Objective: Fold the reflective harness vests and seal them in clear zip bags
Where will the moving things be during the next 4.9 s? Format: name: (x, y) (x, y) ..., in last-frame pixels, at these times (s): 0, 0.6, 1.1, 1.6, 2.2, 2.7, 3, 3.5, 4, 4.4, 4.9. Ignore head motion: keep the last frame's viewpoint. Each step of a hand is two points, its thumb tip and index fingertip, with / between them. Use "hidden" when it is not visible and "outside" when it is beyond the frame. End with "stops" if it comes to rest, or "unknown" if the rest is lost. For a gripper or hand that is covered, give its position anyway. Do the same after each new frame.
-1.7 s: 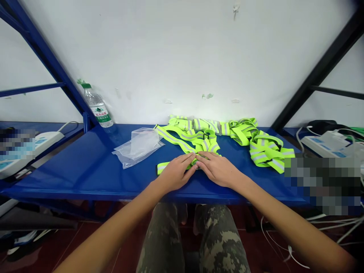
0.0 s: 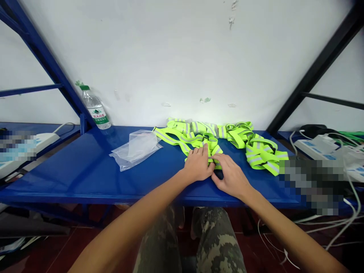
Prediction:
left hand: (212, 162)/(207, 144) (205, 172)/(201, 158) (200, 168)/(200, 160) (201, 167)/(198, 153) (198, 157)/(197, 162) (200, 152)/(198, 157) (198, 154)/(201, 153) (198, 156)/(200, 150) (198, 155)/(198, 150) (201, 152)/(197, 158) (201, 157)/(199, 156)
right hand: (213, 171)/(211, 160) (209, 173)/(206, 160) (212, 170)/(202, 159) (212, 164)/(202, 158) (207, 158)/(205, 154) (208, 153)/(207, 152) (208, 154)/(206, 155) (205, 177)/(201, 160) (207, 167)/(203, 161) (206, 169)/(202, 162) (204, 155)/(206, 155)

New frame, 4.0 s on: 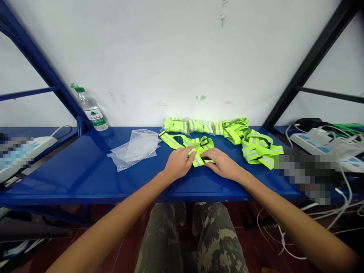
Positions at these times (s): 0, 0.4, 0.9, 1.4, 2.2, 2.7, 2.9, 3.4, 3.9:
left hand: (195, 153)/(195, 148) (198, 149)/(194, 155) (198, 154)/(196, 153) (193, 146)/(191, 145) (190, 146)/(187, 146) (193, 148)/(191, 149) (201, 157)/(195, 152) (206, 162)/(200, 149) (198, 144)/(194, 144)
right hand: (204, 164)/(200, 158) (203, 166)/(199, 159) (200, 152)/(203, 152) (206, 146)/(203, 142) (202, 164)/(199, 150) (200, 168)/(198, 155) (201, 165)/(199, 155) (199, 165)/(199, 154) (196, 150)/(203, 151)

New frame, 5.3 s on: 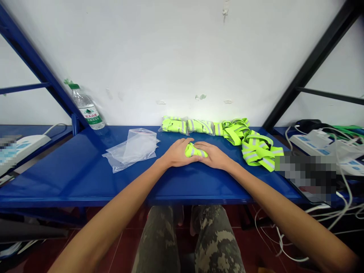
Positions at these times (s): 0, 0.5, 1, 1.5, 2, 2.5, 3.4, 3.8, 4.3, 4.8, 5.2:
neon yellow reflective harness vest: (195, 151) (197, 145) (197, 145) (203, 146) (204, 148) (198, 145) (199, 148) (194, 146) (186, 143) (198, 139) (202, 140)
clear zip bag: (140, 143) (140, 143) (140, 143) (140, 143) (140, 143) (140, 143) (140, 143) (140, 143) (137, 147) (155, 142) (163, 145)
left hand: (201, 158)/(194, 140) (200, 139)/(190, 142) (200, 157)/(193, 126) (201, 158)/(203, 129) (191, 153)/(203, 140) (202, 153)/(199, 146) (205, 154)/(195, 134) (186, 137)/(182, 134) (162, 134)/(163, 123) (172, 145)/(180, 127) (184, 144)/(178, 142)
right hand: (195, 158)/(192, 148) (196, 139)/(203, 145) (196, 136)/(205, 144) (199, 134)/(201, 140) (203, 133)/(201, 140) (196, 139)/(198, 143) (193, 149)/(196, 142) (189, 149)/(192, 137) (181, 146)/(187, 136) (195, 141)/(201, 132) (201, 142)/(206, 134)

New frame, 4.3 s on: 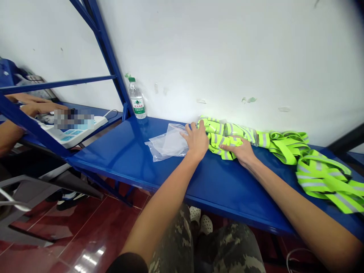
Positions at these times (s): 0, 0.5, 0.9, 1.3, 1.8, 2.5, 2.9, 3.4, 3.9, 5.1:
neon yellow reflective harness vest: (225, 146) (239, 145) (244, 147) (245, 147) (244, 152) (242, 151) (244, 149) (244, 147) (242, 145) (241, 141)
clear zip bag: (176, 140) (193, 138) (199, 143) (207, 136) (211, 131) (211, 132) (216, 132) (226, 134) (232, 136) (237, 137)
left hand: (202, 132)/(204, 121) (210, 145)/(222, 128) (222, 146)/(215, 143) (222, 140)/(222, 143) (234, 143)/(231, 145) (237, 148)/(236, 148) (244, 152)/(243, 152) (249, 164)/(241, 151) (237, 156)/(236, 150) (239, 152)/(238, 154)
right hand: (220, 148)/(227, 138) (237, 146)/(243, 137) (243, 148)/(249, 141) (244, 149)/(246, 141) (237, 151)/(242, 146) (237, 148)/(242, 144) (242, 144)/(247, 140) (246, 139)/(250, 137) (244, 139)/(252, 139) (246, 141)/(257, 143)

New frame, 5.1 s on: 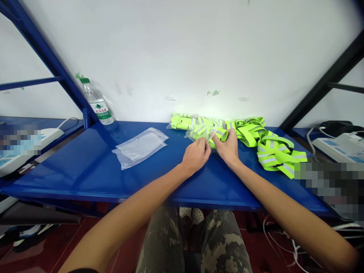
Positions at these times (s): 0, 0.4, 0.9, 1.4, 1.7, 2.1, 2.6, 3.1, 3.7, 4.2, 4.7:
neon yellow reflective harness vest: (209, 135) (202, 134) (198, 134) (196, 137) (194, 137) (192, 138) (189, 137) (197, 137) (194, 136) (201, 137) (204, 134)
clear zip bag: (204, 132) (200, 133) (197, 133) (196, 137) (194, 137) (193, 138) (191, 138) (198, 137) (195, 137) (201, 137) (204, 134)
left hand: (208, 146)/(207, 147) (204, 147)/(204, 144) (205, 144)/(206, 142) (207, 144)/(203, 134) (205, 142)/(202, 129) (202, 146)/(206, 136) (197, 142)/(201, 140) (203, 149)/(205, 142) (193, 141)/(198, 138) (215, 147)/(211, 130) (206, 121)/(205, 125)
right hand: (213, 134)/(223, 135) (209, 138)/(211, 134) (204, 142)/(211, 145) (205, 145)/(206, 143) (205, 149)/(205, 145) (210, 140)/(214, 134) (210, 144)/(209, 144) (219, 137)/(220, 135) (209, 146)/(208, 140) (220, 132)/(220, 131) (220, 133)/(220, 131)

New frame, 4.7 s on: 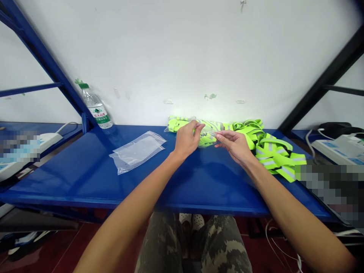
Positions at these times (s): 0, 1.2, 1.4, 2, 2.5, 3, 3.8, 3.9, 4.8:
neon yellow reflective harness vest: (201, 138) (197, 147) (197, 147) (198, 148) (197, 151) (196, 153) (196, 154) stops
clear zip bag: (201, 137) (198, 147) (198, 147) (200, 148) (198, 151) (198, 152) (197, 153) stops
left hand: (203, 124)/(202, 129) (214, 135)/(201, 131) (217, 137)/(202, 132) (217, 143)/(203, 136) (211, 135)/(203, 142) (211, 140)/(205, 141) (209, 142)/(205, 143) (212, 142)/(208, 142) (208, 135)/(208, 138)
right hand: (216, 137)/(216, 135) (214, 138)/(216, 137) (214, 139)/(216, 137) (214, 140)/(217, 134) (211, 141)/(214, 135) (210, 141)/(214, 136) (209, 143)/(211, 138) stops

